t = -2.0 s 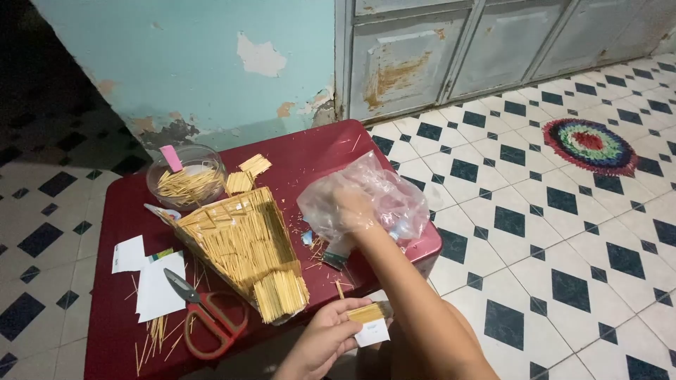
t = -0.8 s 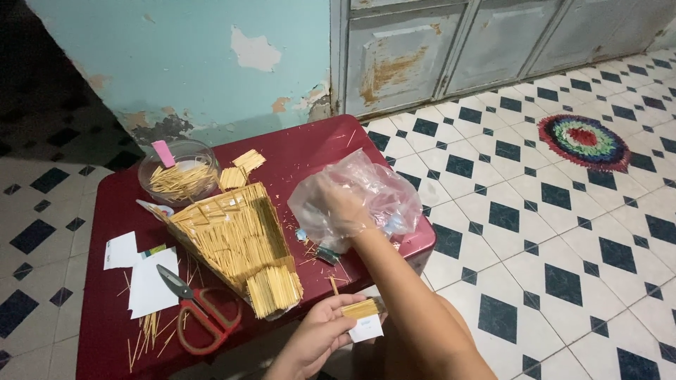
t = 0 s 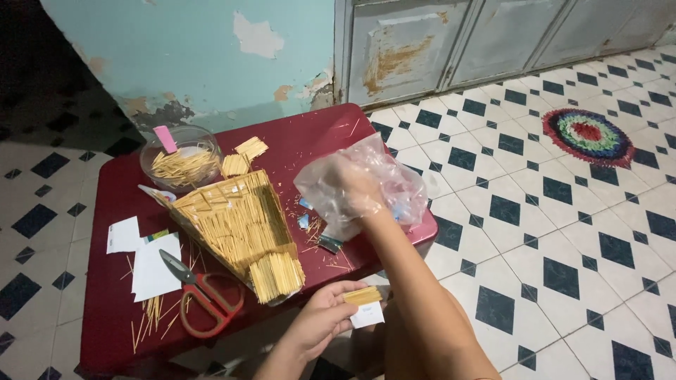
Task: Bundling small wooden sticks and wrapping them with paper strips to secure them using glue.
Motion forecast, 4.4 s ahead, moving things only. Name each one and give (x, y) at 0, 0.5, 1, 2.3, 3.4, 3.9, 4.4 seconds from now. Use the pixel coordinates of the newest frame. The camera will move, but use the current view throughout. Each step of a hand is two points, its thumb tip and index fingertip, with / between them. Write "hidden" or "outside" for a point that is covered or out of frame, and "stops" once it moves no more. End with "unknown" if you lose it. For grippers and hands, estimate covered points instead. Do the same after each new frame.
clear plastic bag: (361, 188) (362, 184) (357, 184) (347, 166) (339, 193) stops
bunch of loose wooden sticks: hidden hidden (380, 230) hidden (337, 214) (340, 222) (332, 222)
right hand: (340, 169)/(338, 177) (362, 182)/(367, 183) (397, 226)/(395, 233) (339, 148)/(336, 157) (352, 206)/(352, 208) (356, 220)/(359, 226) (345, 230)/(350, 219)

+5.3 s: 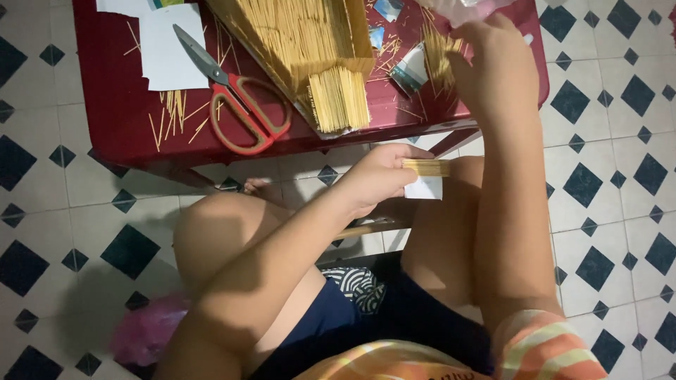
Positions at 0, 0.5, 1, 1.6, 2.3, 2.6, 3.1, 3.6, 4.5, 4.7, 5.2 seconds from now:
white paper card with a row of wooden sticks: (425, 178) (424, 176) (422, 175) (414, 159) (416, 167) (412, 160) (400, 150) (400, 152) (421, 163) (421, 174) (367, 184)
single wooden stick: hidden hidden hidden hidden hidden hidden hidden hidden (481, 35) (460, 69) (408, 156)
left hand: (409, 177)/(436, 162) (408, 177)/(433, 159) (406, 175)/(433, 158) (400, 165)/(423, 140) (400, 165)/(430, 142) (391, 161)/(423, 136) (386, 149)/(405, 126) (390, 152)/(411, 129) (403, 165)/(432, 141) (405, 173)/(432, 153) (359, 188)/(360, 154)
right hand: (449, 52)/(452, 34) (438, 24)/(430, 19) (444, 33)/(437, 26) (446, 78)/(446, 62) (423, 161)/(422, 151) (422, 169)/(421, 159) (426, 160)/(425, 149) (432, 100)/(431, 86) (478, 37)/(485, 38) (484, 39)/(484, 45) (420, 164)/(422, 158)

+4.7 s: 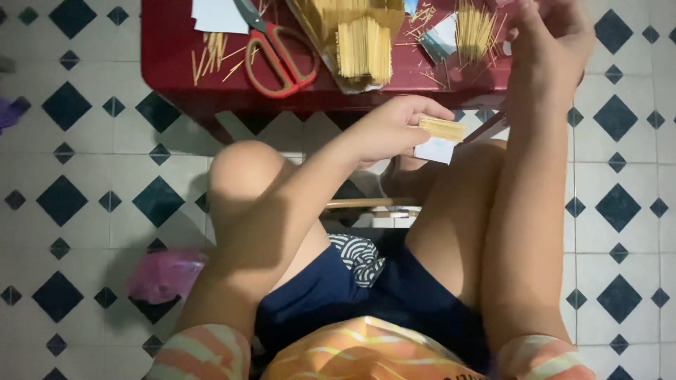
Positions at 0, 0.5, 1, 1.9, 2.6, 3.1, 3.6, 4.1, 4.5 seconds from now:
white paper card with a row of wooden sticks: (437, 138) (383, 141) (378, 134) (377, 135) (385, 138) (383, 130) (380, 124) stops
single wooden stick: (493, 32) (426, 111) (390, 135) hidden hidden hidden hidden hidden hidden
left hand: (421, 134)/(452, 119) (374, 142)/(380, 110) (360, 119)/(376, 105) (373, 141)/(378, 106) (382, 138)/(387, 111) (377, 133)/(380, 105) (373, 131)/(375, 94) stops
right hand: outside/(520, 8) (437, 121)/(440, 113) (431, 132)/(414, 136) (436, 126)/(426, 124) (411, 130)/(415, 124) (424, 126)/(410, 106) (419, 142)/(404, 89) (416, 142)/(401, 92) (436, 117)/(433, 84)

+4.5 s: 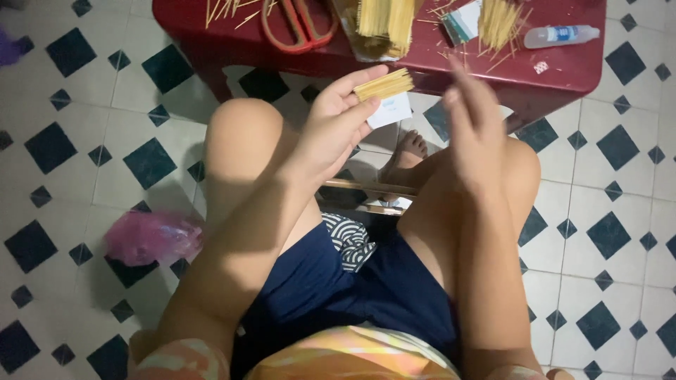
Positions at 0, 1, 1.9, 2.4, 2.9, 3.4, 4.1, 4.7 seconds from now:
single wooden stick: hidden (468, 75) (394, 103) (392, 103) (390, 105) hidden hidden hidden
left hand: (378, 100)/(384, 68) (373, 96)/(386, 74) (365, 95)/(389, 73) (380, 112)/(392, 78) (380, 113)/(392, 78) (378, 112)/(389, 80) (372, 100)/(387, 79) (369, 104)/(382, 82)
right hand: (448, 94)/(450, 61) (499, 82)/(489, 76) (417, 98)/(424, 90) (413, 98)/(421, 96) (412, 98)/(415, 97) (461, 72)/(463, 78) (520, 31)/(527, 34) (507, 39)/(514, 48)

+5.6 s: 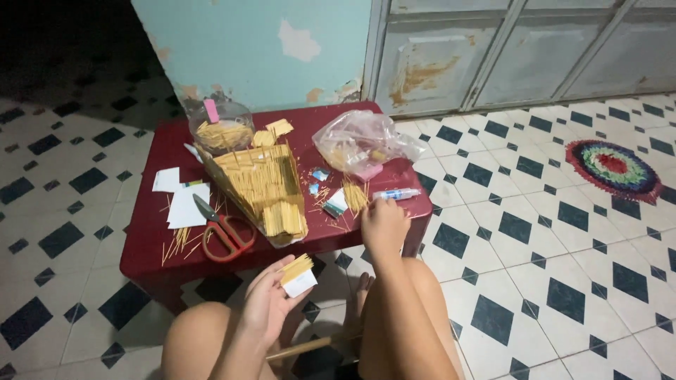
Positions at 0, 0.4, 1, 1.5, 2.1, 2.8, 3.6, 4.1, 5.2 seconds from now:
single wooden stick: hidden hidden hidden hidden hidden (367, 200) (305, 261) (293, 275) (295, 272)
left hand: (282, 271)/(292, 257) (280, 269)/(290, 255) (274, 268)/(284, 255) (275, 268)/(284, 255) (275, 267)/(284, 256) (273, 268)/(283, 256) (263, 256)/(284, 246) (266, 259)/(286, 249) (287, 279)/(290, 253)
right hand: (367, 204)/(370, 210) (379, 205)/(375, 210) (375, 204)/(370, 207) (373, 209)/(370, 205) (375, 205)/(372, 204) (370, 206)/(372, 208) (316, 258)/(320, 254) (310, 267)/(310, 265) (309, 267)/(315, 266)

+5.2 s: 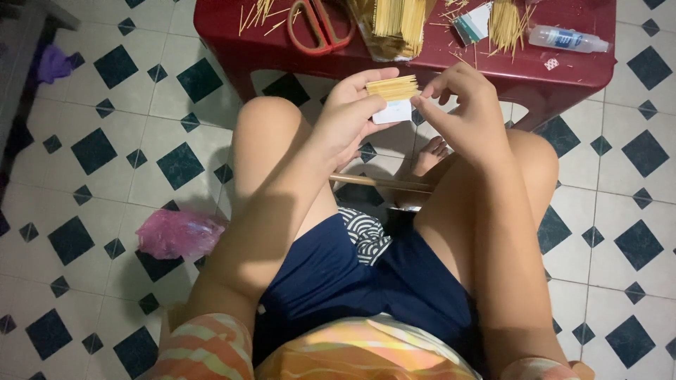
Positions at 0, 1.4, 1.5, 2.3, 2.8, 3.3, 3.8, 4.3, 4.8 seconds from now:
single wooden stick: hidden hidden hidden hidden hidden hidden (479, 56) (386, 110) (390, 106)
left hand: (385, 104)/(397, 72) (373, 89)/(394, 74) (372, 89)/(394, 74) (383, 100)/(394, 76) (382, 99)/(391, 75) (381, 95)/(392, 78) (373, 88)/(390, 77) (376, 81)/(393, 76) (379, 107)/(396, 76)
right hand: (418, 98)/(426, 100) (418, 99)/(422, 98) (418, 98)/(422, 99) (436, 87)/(439, 91) (519, 64)/(517, 65) (522, 58)/(525, 69) (481, 75)/(489, 75) (416, 110)/(403, 109) (421, 106)/(408, 103)

